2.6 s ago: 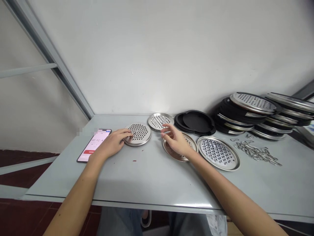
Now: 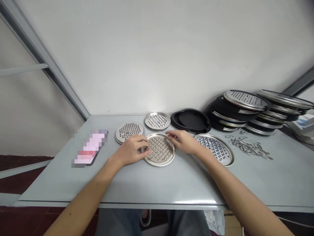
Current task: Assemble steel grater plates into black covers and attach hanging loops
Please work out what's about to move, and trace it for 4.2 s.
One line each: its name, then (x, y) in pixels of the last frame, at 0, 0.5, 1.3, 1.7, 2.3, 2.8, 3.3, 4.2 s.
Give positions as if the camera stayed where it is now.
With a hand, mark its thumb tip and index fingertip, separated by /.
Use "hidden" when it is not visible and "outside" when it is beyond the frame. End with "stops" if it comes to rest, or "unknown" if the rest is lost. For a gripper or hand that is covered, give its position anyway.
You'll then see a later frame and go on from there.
perforated steel lid: (158, 121) (158, 122) (161, 116) (162, 115) (159, 130) (160, 137) (158, 144) (161, 146)
left hand: (151, 152)/(151, 149) (152, 152)/(153, 141) (153, 169)/(156, 145) (153, 150)/(148, 128) (152, 147)/(141, 121) (155, 155)/(146, 126) (154, 161)/(150, 132) (156, 165)/(153, 137)
right hand: (170, 137)/(165, 135) (165, 133)/(160, 130) (172, 123)/(168, 123) (180, 119)/(178, 118) (176, 122)/(174, 125) (174, 127)/(171, 125) (169, 138)/(167, 136) (171, 137)/(170, 138)

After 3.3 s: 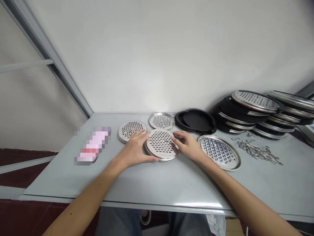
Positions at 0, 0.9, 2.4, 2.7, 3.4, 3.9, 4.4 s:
steel tray with toothed insert: (161, 149) (164, 152) (166, 154) (165, 153) (164, 153) (164, 153) (163, 147)
perforated steel lid: (162, 144) (165, 146) (166, 150) (165, 149) (164, 148) (164, 149) (163, 142)
left hand: (157, 161)/(153, 132) (159, 165)/(157, 136) (160, 170)/(160, 138) (160, 168)/(159, 136) (161, 167)/(157, 136) (160, 168)/(156, 137) (160, 159)/(156, 136)
right hand: (172, 138)/(170, 136) (175, 137)/(174, 139) (168, 140)/(166, 131) (170, 142)/(167, 132) (167, 145)/(165, 133) (167, 143)/(164, 133) (174, 142)/(167, 133)

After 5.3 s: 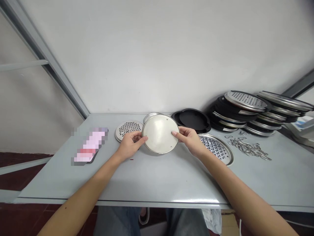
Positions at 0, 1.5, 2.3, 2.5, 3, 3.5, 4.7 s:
steel tray with toothed insert: (160, 134) (159, 138) (134, 129) (132, 130) (130, 132) stops
perforated steel lid: (159, 130) (159, 133) (134, 125) (132, 126) (130, 127) stops
shallow round steel tray: (213, 150) (213, 150) (213, 150) (213, 150) (213, 150) (213, 150) (168, 145)
thin toothed steel grater disc: (213, 149) (213, 149) (213, 149) (213, 149) (213, 149) (213, 149) (167, 144)
left hand: (148, 138)/(147, 140) (143, 138)/(148, 134) (129, 132)/(135, 131) (126, 136)/(131, 135) (130, 140)/(130, 129) (133, 140)/(133, 129) (155, 161)/(161, 153)
right hand: (173, 132)/(170, 132) (173, 140)/(168, 134) (170, 139)/(170, 126) (170, 139)/(168, 129) (169, 139)/(167, 132) (170, 143)/(173, 137) (172, 134)/(170, 130)

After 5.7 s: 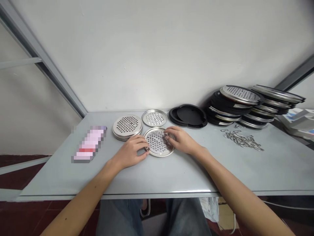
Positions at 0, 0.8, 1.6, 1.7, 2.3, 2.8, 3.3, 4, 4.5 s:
shallow round steel tray: (159, 142) (158, 142) (159, 142) (159, 143) (160, 145) (162, 146) (162, 146) (165, 146) (165, 147)
thin toothed steel grater disc: (159, 141) (158, 141) (159, 142) (159, 142) (160, 144) (161, 146) (163, 139) (171, 134) (169, 133)
left hand: (148, 151)/(152, 148) (148, 150)/(150, 135) (149, 151)/(151, 145) (149, 151)/(151, 146) (149, 151)/(152, 147) (147, 147)/(150, 145) (143, 142)/(146, 140) (151, 139)/(150, 141) (150, 140)/(151, 142)
right hand: (168, 136)/(163, 133) (162, 145)/(160, 138) (164, 140)/(161, 134) (164, 139)/(161, 136) (163, 144)/(162, 145) (164, 144)/(162, 147) (166, 138)/(165, 140) (172, 131)/(170, 132) (170, 131)/(168, 132)

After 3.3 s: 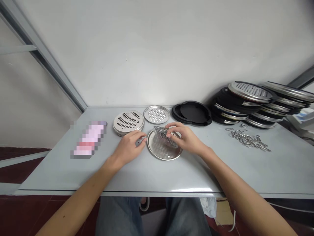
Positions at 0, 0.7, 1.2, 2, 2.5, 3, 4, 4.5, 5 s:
thin toothed steel grater disc: (165, 136) (174, 131) (172, 130) (171, 132) (171, 132) (171, 132) (166, 142) (164, 145) (164, 141)
left hand: (145, 139)/(148, 137) (152, 136)/(152, 138) (151, 137)/(152, 139) (151, 138)/(152, 140) (153, 137)/(153, 134) (152, 137)/(151, 137) (145, 132)/(151, 131) (149, 135)/(151, 140) (147, 135)/(151, 140)
right hand: (169, 135)/(167, 138) (176, 128)/(173, 130) (173, 128)/(171, 129) (173, 129)/(171, 130) (173, 129)/(171, 131) (173, 129)/(171, 130) (167, 141)/(165, 143) (164, 144)/(163, 146) (167, 140)/(163, 139)

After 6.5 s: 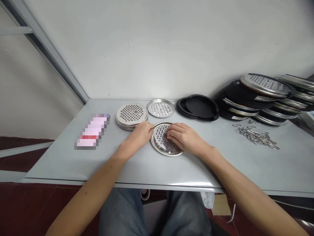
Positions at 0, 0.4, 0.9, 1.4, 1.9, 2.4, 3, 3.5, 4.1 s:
left hand: (152, 129)/(151, 136) (153, 129)/(153, 137) (152, 130)/(153, 137) (155, 130)/(157, 130) (160, 135)/(158, 133) (165, 139)/(159, 133) (166, 140)/(158, 138) (161, 133)/(158, 136) (161, 136)/(158, 135)
right hand: (169, 136)/(168, 137) (167, 135)/(168, 138) (169, 138)/(168, 140) (169, 138)/(167, 141) (175, 132)/(169, 129) (174, 153)/(173, 122) (172, 151)/(171, 124) (173, 155)/(171, 123) (177, 141)/(174, 130)

